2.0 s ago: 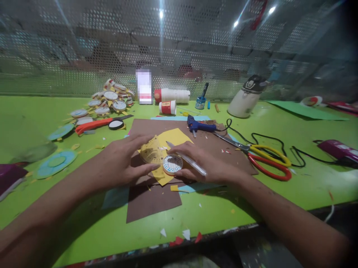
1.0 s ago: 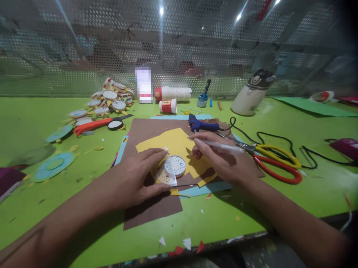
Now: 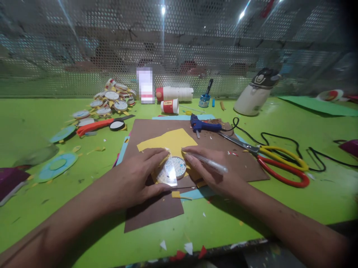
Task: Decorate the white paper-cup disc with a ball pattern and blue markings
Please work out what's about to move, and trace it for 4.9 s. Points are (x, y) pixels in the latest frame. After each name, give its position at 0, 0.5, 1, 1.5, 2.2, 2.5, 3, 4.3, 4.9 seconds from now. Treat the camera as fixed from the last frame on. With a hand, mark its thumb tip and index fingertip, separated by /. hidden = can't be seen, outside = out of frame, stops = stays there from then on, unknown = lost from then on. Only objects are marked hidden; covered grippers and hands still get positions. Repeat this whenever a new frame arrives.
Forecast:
clear pen: (206, 161) (200, 164) (196, 168) (195, 169) (212, 150) (206, 153) (203, 155) (206, 156) (204, 158)
left hand: (169, 185)/(170, 155) (170, 185)/(171, 156) (170, 187)/(173, 157) (170, 187)/(172, 158) (169, 186)/(172, 159) (169, 186)/(172, 159) (170, 186)/(174, 161) (171, 186)/(173, 166) (171, 186)/(175, 165)
right hand: (187, 158)/(181, 154) (186, 170)/(178, 151) (181, 177)/(173, 157) (181, 177)/(173, 158) (191, 151)/(189, 162) (185, 155)/(184, 164) (182, 157)/(181, 164) (183, 157)/(181, 163) (181, 159)/(180, 166)

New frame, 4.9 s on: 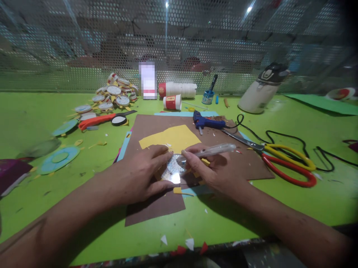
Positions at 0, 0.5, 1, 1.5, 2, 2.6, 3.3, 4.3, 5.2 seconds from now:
clear pen: (207, 153) (207, 153) (207, 155) (207, 155) (206, 157) (207, 158) (210, 160) (214, 159) (196, 165)
left hand: (173, 182)/(177, 161) (172, 182)/(175, 162) (175, 182)/(177, 164) (175, 182)/(178, 163) (175, 181)/(176, 165) (175, 182)/(177, 166) (175, 181)/(175, 165) (174, 182)/(174, 165) (170, 183)/(171, 152)
right hand: (184, 154)/(182, 161) (184, 154)/(183, 162) (185, 157)/(181, 163) (183, 157)/(181, 164) (182, 158)/(180, 165) (183, 159)/(181, 167) (185, 163)/(181, 170) (188, 160)/(188, 174) (181, 175)/(177, 156)

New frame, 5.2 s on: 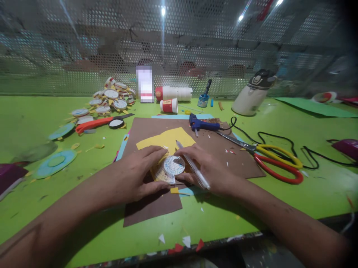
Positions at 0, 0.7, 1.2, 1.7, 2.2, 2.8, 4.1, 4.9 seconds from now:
clear pen: (192, 165) (199, 159) (221, 152) (208, 157) (206, 158) (205, 159) stops
left hand: (167, 183)/(168, 154) (168, 184)/(171, 156) (169, 184)/(173, 161) (168, 184)/(173, 163) (169, 184)/(172, 168) stops
right hand: (178, 176)/(174, 158) (185, 166)/(180, 150) (191, 148)/(189, 159) (184, 156)/(183, 163) (182, 158)/(182, 165) (181, 159)/(182, 166) stops

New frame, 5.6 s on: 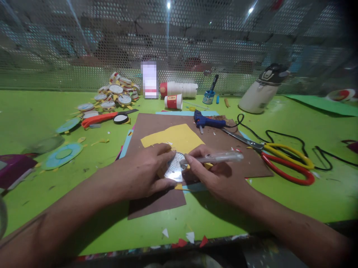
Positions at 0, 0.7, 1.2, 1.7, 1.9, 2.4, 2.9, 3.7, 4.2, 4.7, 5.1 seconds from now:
clear pen: (212, 159) (214, 160) (215, 160) (222, 152) (210, 154) (193, 161) (196, 163) (208, 157) (218, 147) (209, 152) (209, 152)
clear plastic protractor: (172, 170) (172, 170) (172, 171) (172, 169) (165, 161) (158, 156) (160, 162) (167, 166) stops
left hand: (174, 181)/(175, 164) (174, 180)/(176, 164) (174, 180)/(176, 164) (175, 180)/(177, 158) (172, 174)/(170, 144) (162, 167)/(160, 140) (165, 172)/(165, 148) (172, 178)/(173, 157) (173, 177)/(175, 157) stops
right hand: (185, 157)/(188, 167) (188, 160)/(191, 171) (188, 159)/(189, 170) (197, 145)/(192, 145) (192, 152)/(187, 143) (176, 171)/(174, 149) (177, 171)/(179, 153) (192, 155)/(185, 145) (193, 147)/(190, 156) (186, 153)/(185, 159) (184, 154)/(184, 159)

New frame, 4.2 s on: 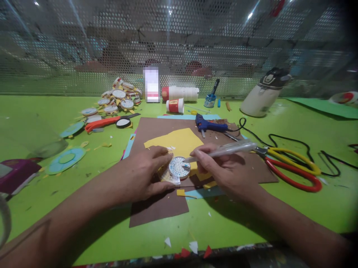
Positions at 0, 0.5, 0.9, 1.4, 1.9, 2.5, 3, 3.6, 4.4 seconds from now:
clear pen: hidden (210, 156) (209, 158) (209, 164) (212, 165) (214, 166) hidden (209, 162) (203, 168)
clear plastic protractor: (170, 173) (170, 172) (170, 173) (169, 173) (169, 173) (169, 173) (170, 173) (148, 156) (138, 153)
left hand: (175, 183)/(177, 162) (177, 184)/(177, 164) (177, 184)/(177, 164) (178, 184)/(175, 165) (176, 184)/(175, 165) (176, 184)/(176, 165) (176, 183)/(176, 162) (157, 163)/(156, 140) (146, 159)/(146, 131)
right hand: (195, 153)/(192, 162) (188, 158)/(187, 164) (186, 159)/(186, 164) (185, 161)/(185, 167) (186, 163)/(186, 170) (189, 165)/(188, 172) (198, 152)/(197, 161) (189, 166)/(187, 149) (181, 177)/(180, 152)

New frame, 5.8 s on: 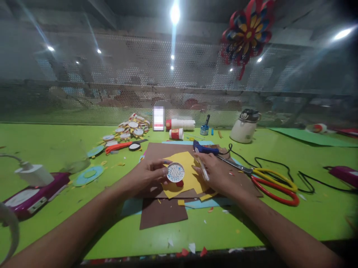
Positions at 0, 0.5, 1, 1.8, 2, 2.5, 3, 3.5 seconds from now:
white patterned paper-cup disc: (175, 172) (173, 172) (178, 180) (180, 171) (179, 172) (171, 164) (170, 170) (167, 161)
clear pen: (202, 167) (193, 152) stops
left hand: (172, 169)/(175, 166) (171, 170)/(176, 165) (175, 175)/(180, 166) (177, 181)/(179, 160) (176, 181)/(179, 159) (179, 172)/(175, 156) (179, 178)/(175, 164) (174, 164)/(175, 159)
right hand: (196, 166)/(193, 155) (202, 166)/(192, 157) (186, 177)/(182, 164) (181, 176)/(184, 161) (181, 176)/(182, 163) (191, 162)/(186, 165) (256, 174)/(253, 174) (263, 182)/(249, 170)

